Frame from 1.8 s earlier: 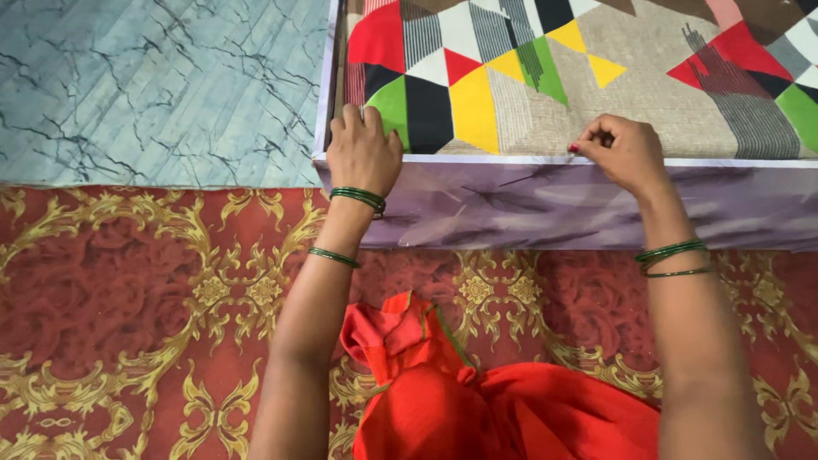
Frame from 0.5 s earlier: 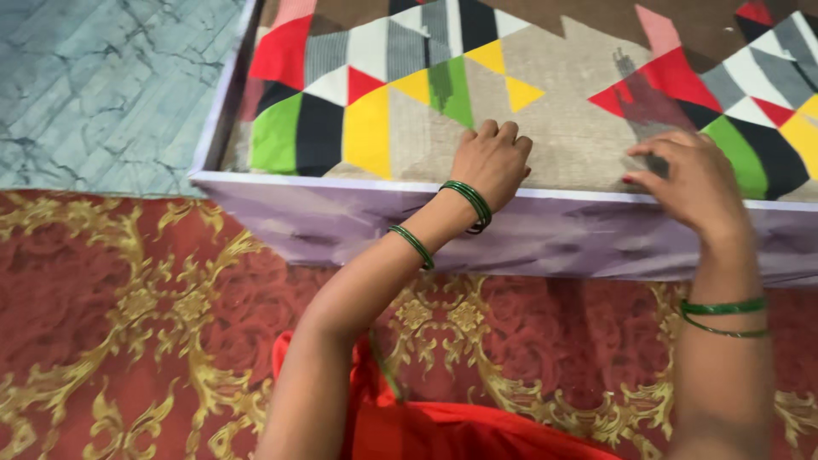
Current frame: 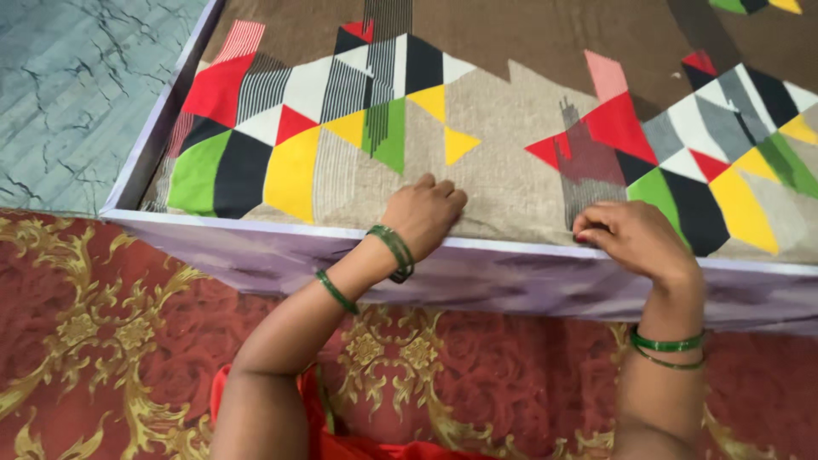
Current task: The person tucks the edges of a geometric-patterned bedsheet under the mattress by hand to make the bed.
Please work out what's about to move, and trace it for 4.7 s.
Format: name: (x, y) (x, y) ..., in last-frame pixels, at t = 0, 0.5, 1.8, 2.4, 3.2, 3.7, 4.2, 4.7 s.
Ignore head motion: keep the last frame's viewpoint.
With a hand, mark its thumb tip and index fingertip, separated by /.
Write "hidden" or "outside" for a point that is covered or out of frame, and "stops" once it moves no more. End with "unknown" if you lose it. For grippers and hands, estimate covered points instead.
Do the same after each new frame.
geometric-patterned bedsheet: (562, 121) (585, 121) (620, 155) (622, 157) (627, 150) (626, 152) (593, 158) (593, 151)
left hand: (457, 210)/(451, 206) (538, 226)/(533, 218) (527, 211)/(508, 209) (542, 224)/(518, 215) (532, 222)/(518, 217) (554, 221)/(542, 210) (604, 220)/(596, 217) (601, 220)/(591, 219)
right hand: (583, 235)/(582, 229) (627, 226)/(625, 216) (625, 231)/(631, 226) (626, 229)/(630, 222) (675, 235)/(680, 228) (686, 233)/(687, 223) (673, 216)/(673, 215) (674, 223)/(679, 220)

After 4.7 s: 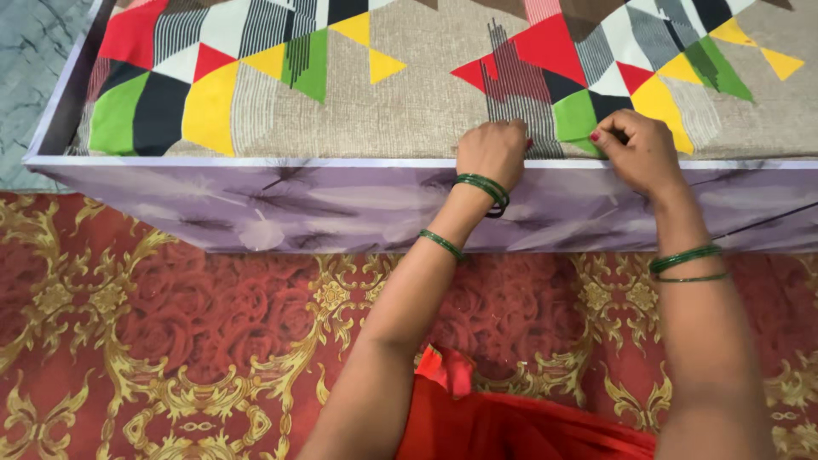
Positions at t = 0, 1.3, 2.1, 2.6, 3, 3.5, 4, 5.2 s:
geometric-patterned bedsheet: (511, 70) (576, 64) (565, 64) (561, 65) (557, 66) (556, 66) (558, 69) (569, 73)
left hand: (524, 140)/(515, 139) (608, 156)/(598, 151) (618, 158)/(601, 145) (611, 157)/(600, 150) (616, 162)/(601, 154) (625, 146)/(622, 142) (612, 149)/(620, 143) (564, 154)/(563, 135)
right hand: (593, 136)/(599, 133) (679, 139)/(684, 133) (694, 152)/(687, 144) (699, 145)/(694, 140) (710, 150)/(700, 139) (714, 137)/(712, 132) (717, 139)/(716, 133) (655, 132)/(662, 131)

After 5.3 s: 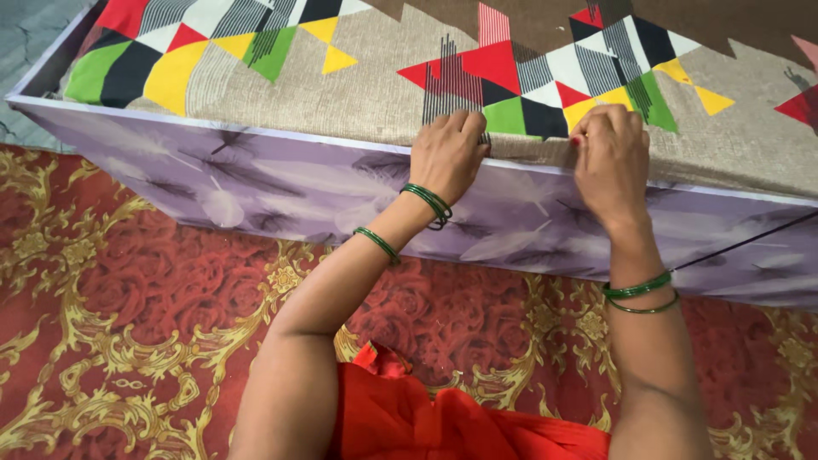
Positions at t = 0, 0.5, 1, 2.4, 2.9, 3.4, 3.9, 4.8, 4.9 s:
left hand: (487, 148)/(478, 130) (471, 147)/(477, 142) (493, 176)/(483, 151) (505, 174)/(475, 149) (522, 195)/(498, 173) (528, 187)/(500, 148) (526, 184)/(514, 147) (494, 170)/(464, 157) (477, 160)/(445, 145)
right hand: (574, 136)/(580, 134) (554, 176)/(552, 165) (537, 188)/(546, 161) (535, 160)/(542, 120) (566, 105)/(567, 96) (539, 140)/(555, 133) (531, 183)/(530, 180) (545, 158)/(525, 139) (543, 160)/(525, 145)

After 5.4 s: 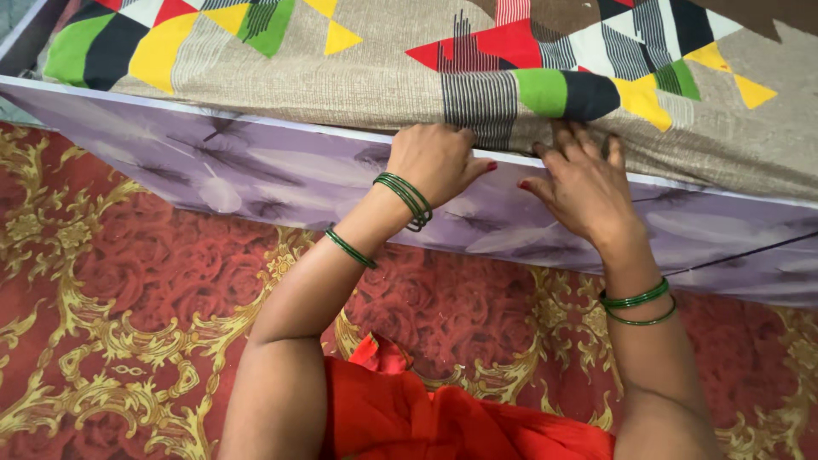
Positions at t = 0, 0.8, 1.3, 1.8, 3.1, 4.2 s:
geometric-patterned bedsheet: (498, 61) (500, 55) (501, 50) (507, 56) (418, 41) (405, 41)
left hand: (491, 167)/(458, 157) (477, 141)/(449, 127) (473, 144)/(468, 132) (479, 149)/(465, 141) (368, 159)/(345, 130) (258, 110)/(233, 114)
right hand: (521, 183)/(537, 147) (553, 160)/(559, 143) (526, 151)/(534, 149) (485, 165)/(499, 139) (391, 168)/(409, 142) (313, 151)/(327, 131)

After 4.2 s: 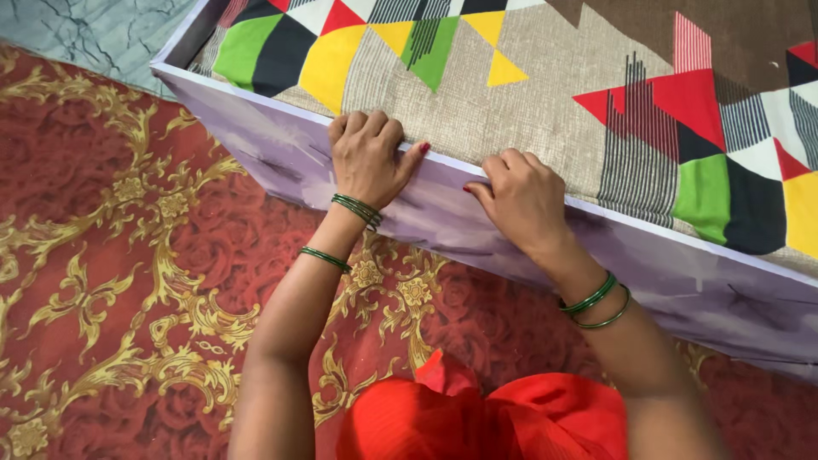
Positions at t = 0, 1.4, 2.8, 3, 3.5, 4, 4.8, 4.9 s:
geometric-patterned bedsheet: (613, 102) (723, 118) (785, 179) (766, 176) (782, 167) (781, 160) (766, 156) (767, 157)
left hand: (426, 144)/(398, 143) (685, 246)/(660, 221) (750, 270)/(735, 251) outside outside outside/(817, 279) outside/(809, 285) outside/(814, 283)
right hand: (467, 191)/(489, 175) (729, 267)/(753, 245) outside outside outside outside outside outside

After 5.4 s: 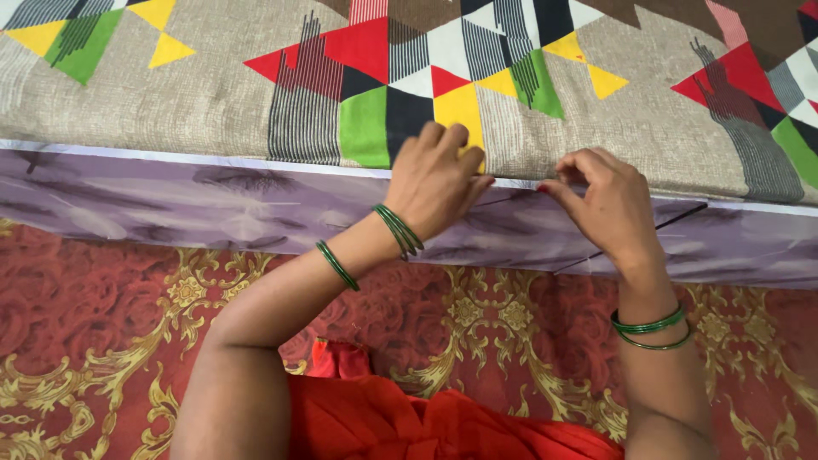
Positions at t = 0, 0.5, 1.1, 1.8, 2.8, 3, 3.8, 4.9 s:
geometric-patterned bedsheet: (396, 77) (390, 74) (377, 73) (356, 63) (358, 67) (369, 68) (455, 82) (517, 92)
left hand: (490, 184)/(471, 165) (476, 202)/(474, 173) (476, 188)/(472, 174) (471, 184)/(472, 173) (480, 203)/(471, 177) (530, 205)/(523, 179) (583, 210)/(552, 189) (628, 188)/(618, 181)
right hand: (536, 189)/(560, 169) (504, 198)/(522, 177) (480, 195)/(494, 171) (490, 201)/(502, 180) (521, 194)/(521, 177) (570, 203)/(573, 183) (627, 184)/(629, 173) (682, 177)/(683, 170)

